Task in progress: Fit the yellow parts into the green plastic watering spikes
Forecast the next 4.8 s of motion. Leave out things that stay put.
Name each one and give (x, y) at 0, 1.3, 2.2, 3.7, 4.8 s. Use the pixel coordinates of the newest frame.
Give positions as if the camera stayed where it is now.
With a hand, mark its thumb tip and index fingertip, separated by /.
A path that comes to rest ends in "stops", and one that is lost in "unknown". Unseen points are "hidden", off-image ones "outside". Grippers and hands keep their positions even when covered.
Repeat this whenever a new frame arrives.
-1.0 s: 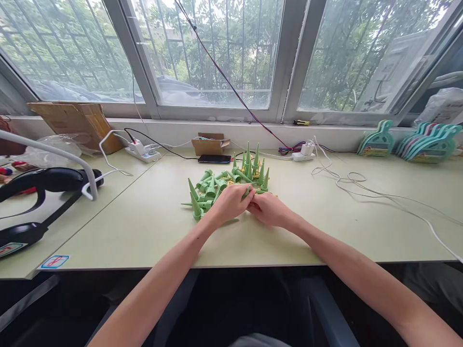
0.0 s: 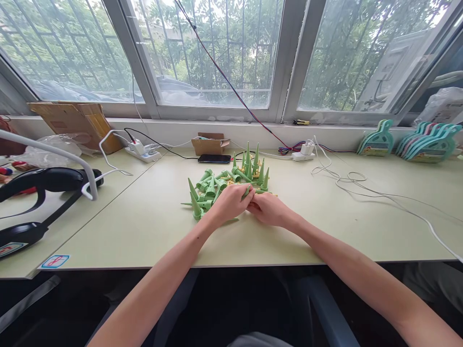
green plastic watering spike: (246, 194) (246, 194) (246, 194) (241, 184) (239, 183)
left hand: (254, 191)/(250, 200) (254, 192)/(249, 201) (254, 192)/(250, 201) (249, 182)/(244, 192) (249, 180)/(245, 190)
right hand: (248, 205)/(257, 213) (248, 206)/(257, 213) (249, 205)/(257, 213) (250, 196)/(257, 202) (248, 194)/(257, 204)

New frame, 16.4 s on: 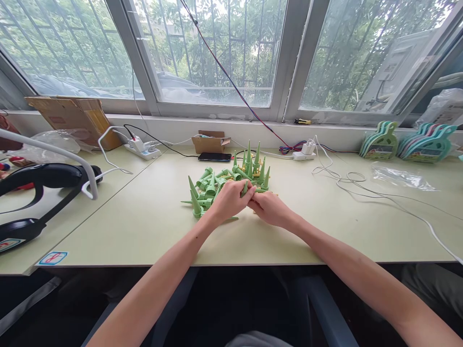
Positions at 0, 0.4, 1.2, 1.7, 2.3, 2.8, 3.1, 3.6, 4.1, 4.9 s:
left hand: (255, 188)/(251, 196) (255, 188)/(251, 196) (254, 187)/(250, 197) (252, 182)/(248, 187) (251, 183)/(248, 187) (252, 183)/(249, 188) (249, 175)/(249, 183) (248, 174)/(248, 181) (251, 177)/(248, 183) (251, 184)/(248, 187)
right hand: (248, 201)/(251, 210) (249, 200)/(251, 210) (248, 199)/(250, 207) (250, 193)/(255, 200) (250, 192)/(262, 201) (252, 192)/(262, 201) (248, 194)/(258, 201) (248, 195)/(256, 202) (245, 198)/(257, 205) (248, 198)/(261, 206)

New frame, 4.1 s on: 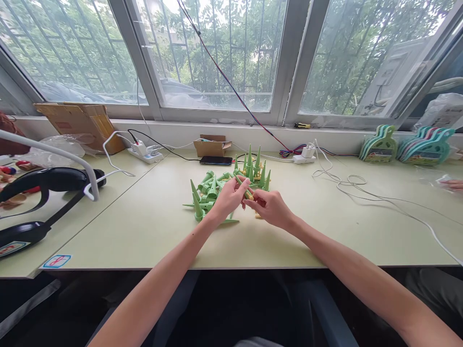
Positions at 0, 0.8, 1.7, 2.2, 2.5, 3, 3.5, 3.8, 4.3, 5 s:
green plastic watering spike: (245, 187) (243, 185) (252, 187) (271, 179) (275, 181) (281, 178) (277, 177) stops
left hand: (252, 180)/(249, 186) (252, 187)/(249, 190) (258, 187)/(252, 200) (249, 181)/(256, 182) (250, 181)/(255, 188) (254, 184)/(253, 195) (257, 189)/(254, 199) (260, 194)/(258, 200) (236, 184)/(238, 182) (231, 189)/(233, 189)
right hand: (246, 201)/(258, 208) (249, 201)/(262, 209) (251, 196)/(258, 202) (264, 184)/(268, 187) (269, 180)/(276, 192) (275, 177)/(283, 187) (272, 176)/(278, 187) (273, 172)/(276, 188) (284, 168)/(278, 174) (261, 182)/(268, 194)

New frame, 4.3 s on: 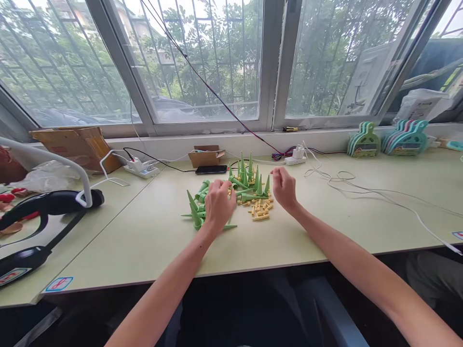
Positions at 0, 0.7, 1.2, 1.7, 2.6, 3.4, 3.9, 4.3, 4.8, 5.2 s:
left hand: (232, 190)/(233, 189) (227, 196)/(229, 195) (242, 193)/(242, 187) (249, 199)/(246, 186) (247, 191)/(244, 186) (243, 191)/(241, 191) (243, 190)/(239, 193) (243, 190)/(240, 192) stops
right hand: (275, 171)/(271, 177) (255, 186)/(263, 198) (253, 187)/(251, 192) (248, 195)/(246, 180) (245, 199)/(247, 188) (251, 197)/(251, 200) (251, 212)/(258, 211) (251, 213)/(258, 212) (258, 218)/(267, 214) (257, 221)/(264, 216)

